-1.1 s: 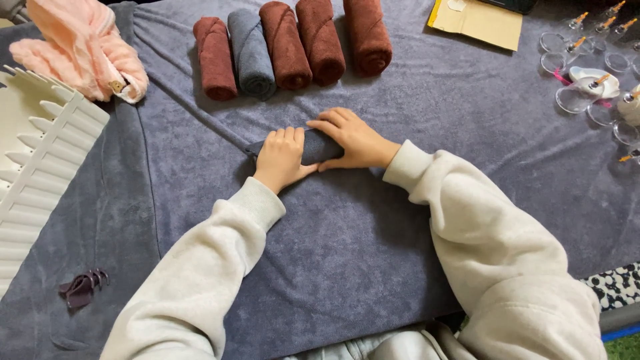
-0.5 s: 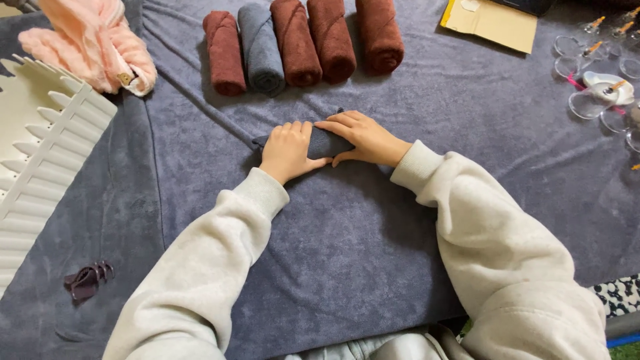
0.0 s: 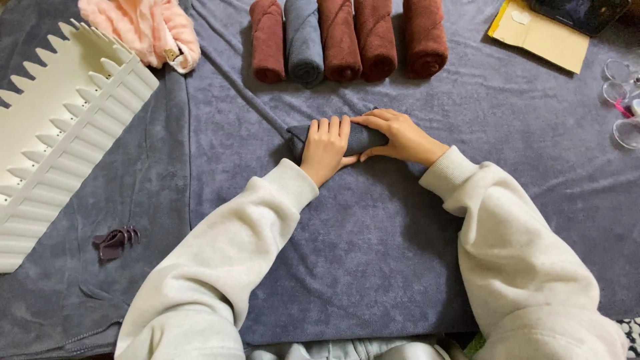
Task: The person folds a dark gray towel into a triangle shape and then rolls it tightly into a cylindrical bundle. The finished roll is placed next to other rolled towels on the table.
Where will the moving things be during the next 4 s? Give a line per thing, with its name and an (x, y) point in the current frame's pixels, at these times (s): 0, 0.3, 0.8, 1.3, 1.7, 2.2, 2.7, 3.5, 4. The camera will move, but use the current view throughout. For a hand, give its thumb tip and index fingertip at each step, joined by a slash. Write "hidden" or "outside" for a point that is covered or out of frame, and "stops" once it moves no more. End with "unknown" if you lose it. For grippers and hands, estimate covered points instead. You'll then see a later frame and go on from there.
dark gray rolled towel: (340, 139) (340, 136) (338, 128) (343, 123) (367, 111) (367, 142) (372, 152) (372, 170) (396, 197)
left hand: (357, 159)/(346, 118) (361, 151)/(349, 114) (360, 149)/(347, 112) (360, 146)/(347, 108) (373, 140)/(355, 109) (386, 160)/(375, 127) (375, 155)/(378, 120) (379, 204)/(383, 149) (402, 223)/(402, 179)
right hand: (358, 162)/(354, 120) (361, 157)/(356, 117) (357, 149)/(354, 102) (365, 146)/(370, 104) (374, 133)/(386, 96) (381, 130)/(396, 120) (393, 121)/(406, 128) (421, 131)/(403, 140) (425, 146)/(418, 158)

